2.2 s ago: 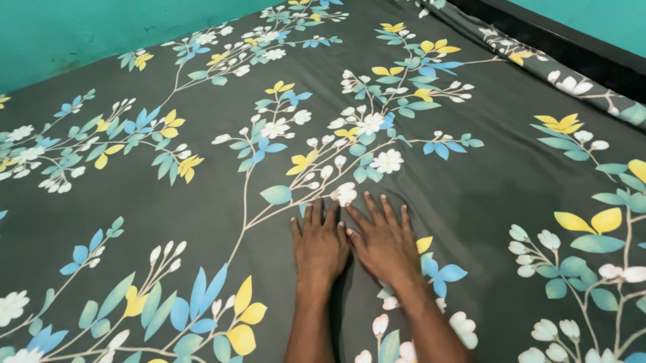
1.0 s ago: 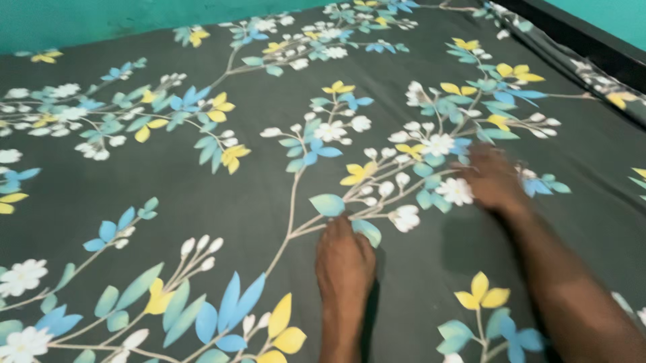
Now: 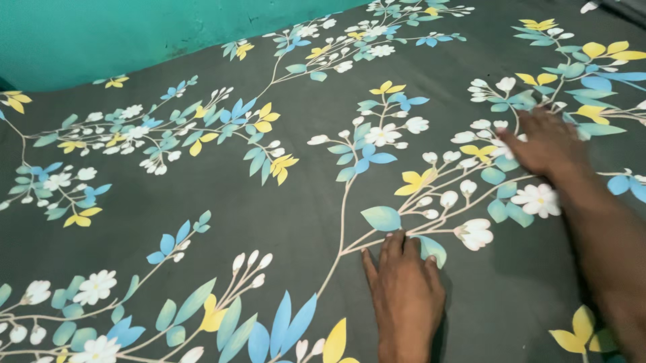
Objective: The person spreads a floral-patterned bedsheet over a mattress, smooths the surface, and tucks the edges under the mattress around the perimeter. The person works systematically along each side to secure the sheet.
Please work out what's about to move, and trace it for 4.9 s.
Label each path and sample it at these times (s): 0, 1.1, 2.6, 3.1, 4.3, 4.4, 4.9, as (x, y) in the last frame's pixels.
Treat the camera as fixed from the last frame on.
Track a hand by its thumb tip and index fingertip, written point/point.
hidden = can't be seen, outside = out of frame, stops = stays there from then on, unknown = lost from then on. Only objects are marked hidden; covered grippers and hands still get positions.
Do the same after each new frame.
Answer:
grey floral bedsheet: (368, 197) (368, 197) (368, 197) (368, 197) outside outside outside
left hand: (429, 260)/(409, 238) (422, 270)/(403, 253) outside outside outside outside outside
right hand: (499, 129)/(520, 107) outside outside unknown

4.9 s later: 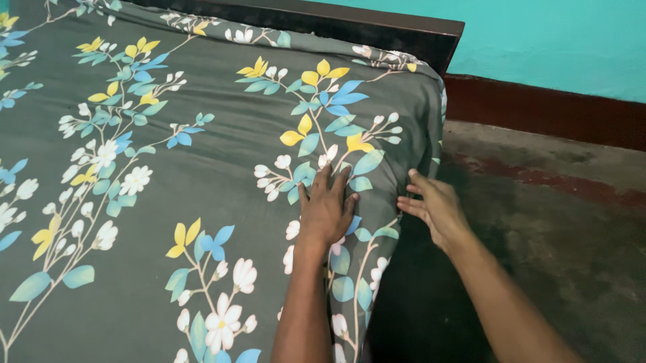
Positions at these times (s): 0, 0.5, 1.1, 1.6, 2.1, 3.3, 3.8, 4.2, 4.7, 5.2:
grey floral bedsheet: (202, 187) (202, 187) (196, 198) (204, 198) (211, 198) (182, 167) stops
left hand: (356, 196)/(346, 168) (350, 195)/(345, 171) (341, 188)/(340, 164) (373, 207)/(352, 165) (371, 213)/(359, 174) (389, 250)/(357, 187) (354, 223)/(344, 187) (346, 211)/(325, 183) (348, 218)/(326, 186) (349, 218)/(332, 184)
right hand: (414, 170)/(412, 178) (409, 163)/(399, 172) (378, 157)/(366, 156) (376, 134)/(371, 135) (396, 141)/(411, 160) (337, 181)/(328, 166) (340, 182)/(343, 144) (342, 179)/(345, 144) (337, 176)/(337, 146) (339, 177)/(340, 147)

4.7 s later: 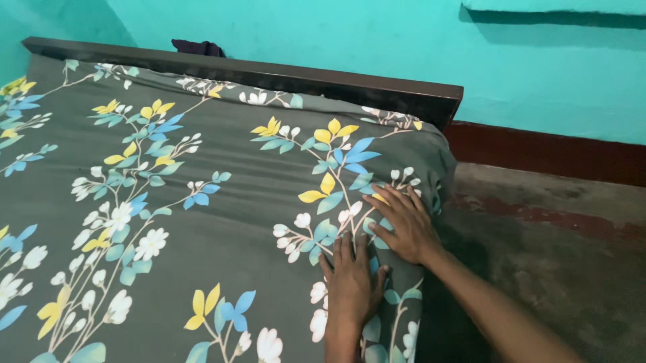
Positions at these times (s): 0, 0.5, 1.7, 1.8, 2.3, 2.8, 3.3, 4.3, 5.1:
grey floral bedsheet: (212, 222) (212, 222) (212, 222) (212, 222) (212, 222) (212, 222) (220, 212) (213, 205) (230, 191)
left hand: (385, 270)/(360, 236) (387, 269)/(366, 234) (398, 268)/(377, 230) (397, 269)/(377, 231) (393, 269)/(372, 230) (398, 262)/(380, 222) (362, 181)/(351, 182) (351, 178)/(344, 188) (356, 188)/(337, 168)
right hand: (371, 226)/(368, 196) (372, 227)/(371, 196) (381, 223)/(376, 196) (383, 225)/(379, 199) (381, 220)/(375, 199) (385, 215)/(380, 196) (381, 214)/(379, 196) (400, 148)/(403, 148) (350, 185)/(343, 161)

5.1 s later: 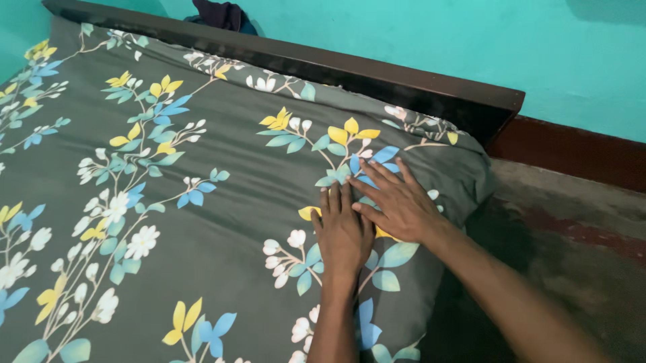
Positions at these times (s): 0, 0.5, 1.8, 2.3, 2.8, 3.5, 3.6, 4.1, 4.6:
grey floral bedsheet: (212, 207) (213, 204) (231, 205) (236, 203) (228, 209) (228, 209) (228, 209) (233, 213) (243, 200)
right hand: (357, 209)/(352, 177) (375, 179)/(381, 158) (456, 134)/(455, 131) (449, 134)/(441, 124) (380, 156)/(380, 127) (448, 176)/(450, 172) (480, 196)/(471, 204) (477, 178)/(487, 185) (475, 173)/(474, 172)

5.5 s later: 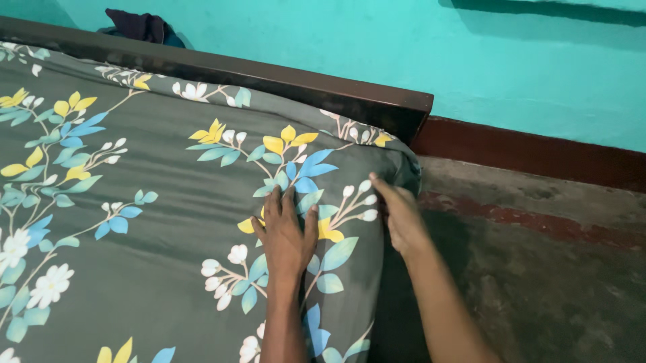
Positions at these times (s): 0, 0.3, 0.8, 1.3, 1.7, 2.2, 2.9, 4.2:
grey floral bedsheet: (182, 222) (172, 221) (161, 223) (161, 231) (168, 229) (167, 228) (153, 225) (167, 221)
left hand: (314, 208)/(290, 186) (313, 206)/(290, 184) (311, 201)/(289, 182) (355, 229)/(309, 177) (372, 274)/(340, 195) (372, 278)/(350, 196) (376, 273)/(352, 195) (378, 259)/(354, 197)
right hand: (374, 178)/(364, 185) (358, 183)/(376, 160) (352, 147)/(343, 151) (373, 150)/(366, 134) (392, 176)/(410, 140) (383, 146)/(399, 134) (369, 108)/(361, 98) (373, 153)/(379, 149)

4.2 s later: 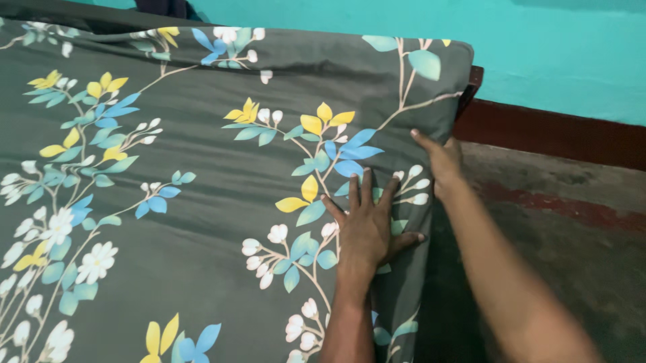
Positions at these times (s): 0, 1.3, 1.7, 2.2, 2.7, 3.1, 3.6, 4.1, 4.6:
grey floral bedsheet: (207, 202) (259, 169) (288, 145) (297, 132) (277, 145) (238, 167) (224, 210) (256, 218) (302, 203)
left hand: (423, 241)/(396, 178) (410, 231)/(388, 183) (409, 240)/(390, 188) (403, 240)/(386, 191) (408, 241)/(392, 195) (389, 200)/(382, 174) (427, 198)/(400, 159) (473, 168)/(449, 165) (459, 155)/(422, 125)
right hand: (413, 132)/(417, 128) (407, 142)/(412, 148) (412, 135)/(419, 151) (424, 132)/(420, 149) (415, 135)/(410, 143) (389, 159)/(389, 151) (393, 216)/(393, 186) (396, 226)/(394, 194) (403, 215)/(409, 204)

